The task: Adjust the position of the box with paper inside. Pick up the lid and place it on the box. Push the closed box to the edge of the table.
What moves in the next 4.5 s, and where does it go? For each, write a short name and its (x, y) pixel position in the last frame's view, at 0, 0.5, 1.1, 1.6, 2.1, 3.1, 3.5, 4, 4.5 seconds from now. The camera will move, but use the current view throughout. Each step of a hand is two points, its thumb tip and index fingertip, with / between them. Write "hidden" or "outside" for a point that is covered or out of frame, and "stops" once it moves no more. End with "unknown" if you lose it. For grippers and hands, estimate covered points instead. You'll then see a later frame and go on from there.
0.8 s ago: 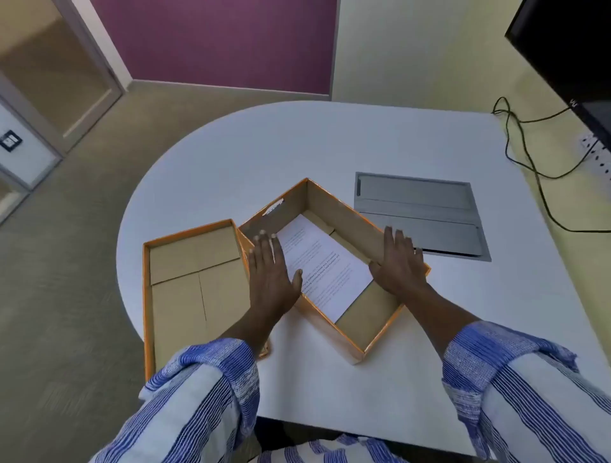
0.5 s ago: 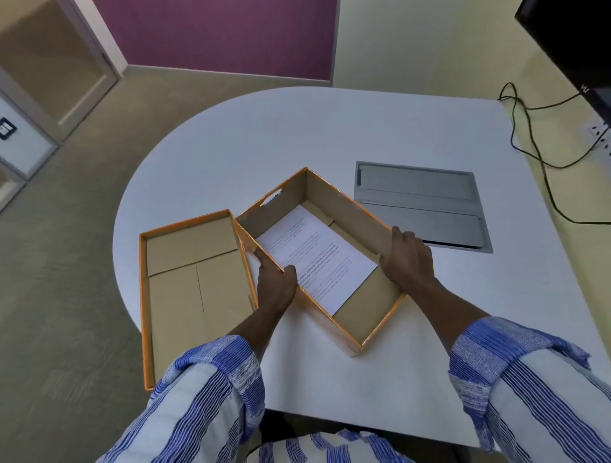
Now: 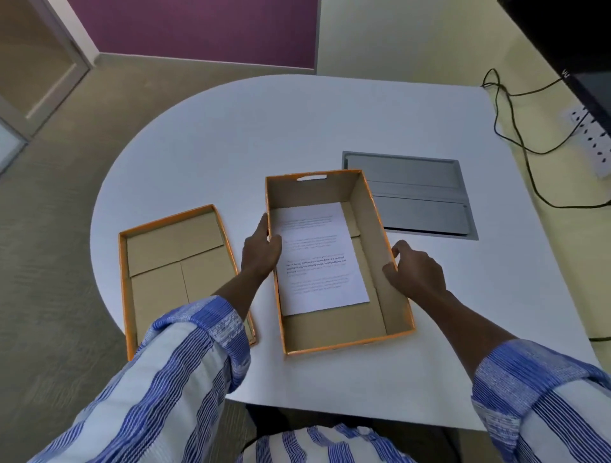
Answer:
orange box lid: (181, 277) (181, 277) (181, 277) (179, 290) (180, 245) (327, 225) (340, 253) (339, 267) (339, 270)
left hand: (275, 234)/(271, 210) (286, 232)/(275, 219) (176, 279)/(154, 271) (135, 313)/(134, 311) (108, 218)/(151, 237) (274, 212)/(267, 228) (294, 236)/(276, 241) (308, 291)/(267, 270) (309, 293)/(269, 267)
right hand: (390, 264)/(397, 257) (380, 273)/(400, 257) (215, 275)/(227, 245) (215, 300)/(240, 280) (144, 258)/(157, 253) (381, 220)/(379, 227) (392, 262)/(399, 263) (380, 295)/(399, 292) (375, 298)/(405, 281)

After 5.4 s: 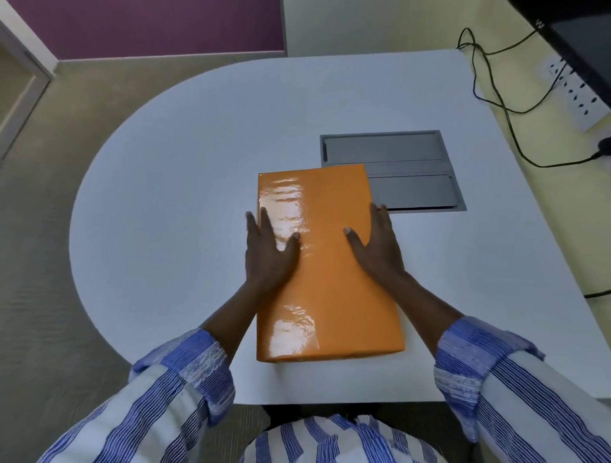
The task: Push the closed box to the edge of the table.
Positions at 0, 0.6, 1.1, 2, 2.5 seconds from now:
orange box lid: (323, 260) (359, 255) (470, 254) (522, 259) (575, 264)
left hand: (297, 232)/(263, 209) (313, 224)/(317, 241) (436, 217)/(408, 230) (465, 217)/(459, 225) (515, 219)/(496, 231)
right hand: (346, 229)/(373, 205) (393, 223)/(398, 232) (516, 222)/(513, 234) (484, 247)/(499, 217) (537, 250)/(550, 221)

